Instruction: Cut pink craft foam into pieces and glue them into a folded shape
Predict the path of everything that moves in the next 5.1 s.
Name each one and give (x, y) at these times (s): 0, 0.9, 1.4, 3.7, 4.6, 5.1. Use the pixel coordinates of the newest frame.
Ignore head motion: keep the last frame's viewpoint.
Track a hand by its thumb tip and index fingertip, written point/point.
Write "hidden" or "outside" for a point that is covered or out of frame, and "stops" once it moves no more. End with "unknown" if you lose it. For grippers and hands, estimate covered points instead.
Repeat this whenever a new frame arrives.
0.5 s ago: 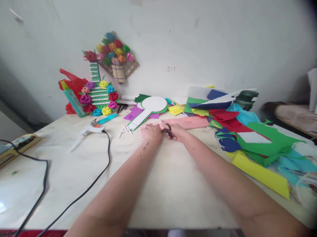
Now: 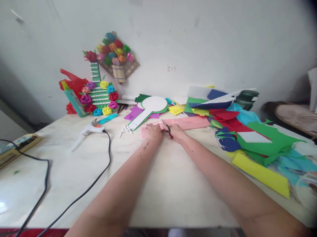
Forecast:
black-handled scissors: (167, 129) (168, 127) (174, 129) (163, 133) stops
long folded pink craft strip: (188, 122) (188, 122) (191, 122) (185, 123) (195, 100) (196, 102)
short creased pink craft piece: (147, 132) (147, 132) (160, 130) (148, 130) stops
right hand: (162, 124)/(165, 131) (161, 124)/(165, 129) (171, 125)/(171, 131) (191, 127)/(186, 124) (197, 105)/(193, 98) (208, 98)/(207, 96)

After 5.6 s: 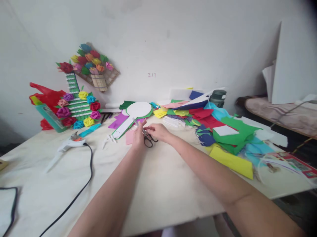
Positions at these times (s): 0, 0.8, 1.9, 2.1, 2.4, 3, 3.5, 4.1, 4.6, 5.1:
black-handled scissors: (146, 136) (184, 149) (184, 156) stops
short creased pink craft piece: (131, 137) (139, 136) stops
left hand: (141, 122)/(146, 121) (132, 137)/(131, 133) (136, 138)/(130, 133) (135, 139)/(130, 133) (133, 138)/(127, 130) (137, 136)/(133, 129) (139, 136)/(139, 130) (135, 132)/(138, 130) (140, 130)/(143, 132) (134, 132)/(139, 129)
right hand: (148, 130)/(146, 130) (174, 136)/(176, 133) (161, 126)/(162, 126) (150, 133)/(151, 128) (148, 138)/(147, 131) (150, 137)/(147, 130) (151, 135)/(149, 131) (145, 134)/(146, 135) (140, 141)/(140, 142) (145, 135)/(145, 134)

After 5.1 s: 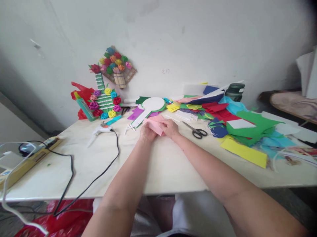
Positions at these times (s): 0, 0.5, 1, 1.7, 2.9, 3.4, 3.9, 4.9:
short creased pink craft piece: (156, 125) (154, 125) (155, 127) (156, 126) (163, 124) (165, 127) (163, 129) (157, 129)
left hand: (150, 121)/(154, 119) (150, 122)/(152, 122) (149, 123)/(152, 119) (149, 122)/(152, 115) (142, 123)/(145, 116) (144, 122)/(146, 120) unknown
right hand: (160, 124)/(159, 124) (153, 132)/(152, 132) (159, 126)/(159, 120) (162, 127)/(161, 117) (182, 116)/(179, 116) (180, 120)/(179, 116) (181, 121)/(179, 118) (171, 130)/(170, 125)

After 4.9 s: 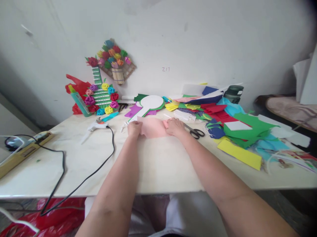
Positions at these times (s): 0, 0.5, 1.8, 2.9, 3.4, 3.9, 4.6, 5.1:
short creased pink craft piece: (154, 128) (154, 127) (160, 127) (160, 127) (160, 127) (158, 127) (152, 128) (151, 127)
left hand: (142, 125)/(141, 126) (140, 125)/(140, 127) (137, 123)/(135, 123) (174, 134)/(174, 133) (174, 134)/(174, 134) (178, 136)/(173, 124) (161, 120)/(164, 126) (158, 120)/(160, 125)
right hand: (169, 129)/(168, 124) (169, 122)/(170, 120) (186, 119)/(186, 114) (183, 121)/(183, 118) (181, 120)/(183, 119) unknown

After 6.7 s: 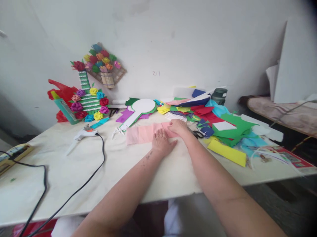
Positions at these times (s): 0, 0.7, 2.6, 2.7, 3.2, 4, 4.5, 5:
short creased pink craft piece: (151, 133) (152, 133) (157, 133) stops
left hand: (177, 140)/(163, 130) (176, 140)/(162, 132) (127, 135)/(122, 140) (127, 136)/(123, 140) (128, 134)/(128, 135) (123, 124)/(123, 129) (119, 133)/(120, 132) (116, 132)/(115, 129)
right hand: (170, 126)/(171, 124) (176, 122)/(179, 120) unknown

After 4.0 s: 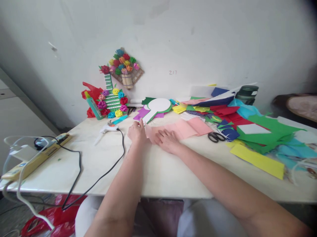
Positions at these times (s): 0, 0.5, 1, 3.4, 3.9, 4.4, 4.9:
left hand: (141, 121)/(140, 126) (136, 129)/(137, 129) (134, 128)/(133, 125) unknown
right hand: (156, 139)/(155, 134) (156, 141)/(156, 134) (156, 138)/(158, 135) (148, 128)/(150, 129) (149, 127)/(150, 129) (149, 128)/(150, 130) (148, 133)/(148, 132)

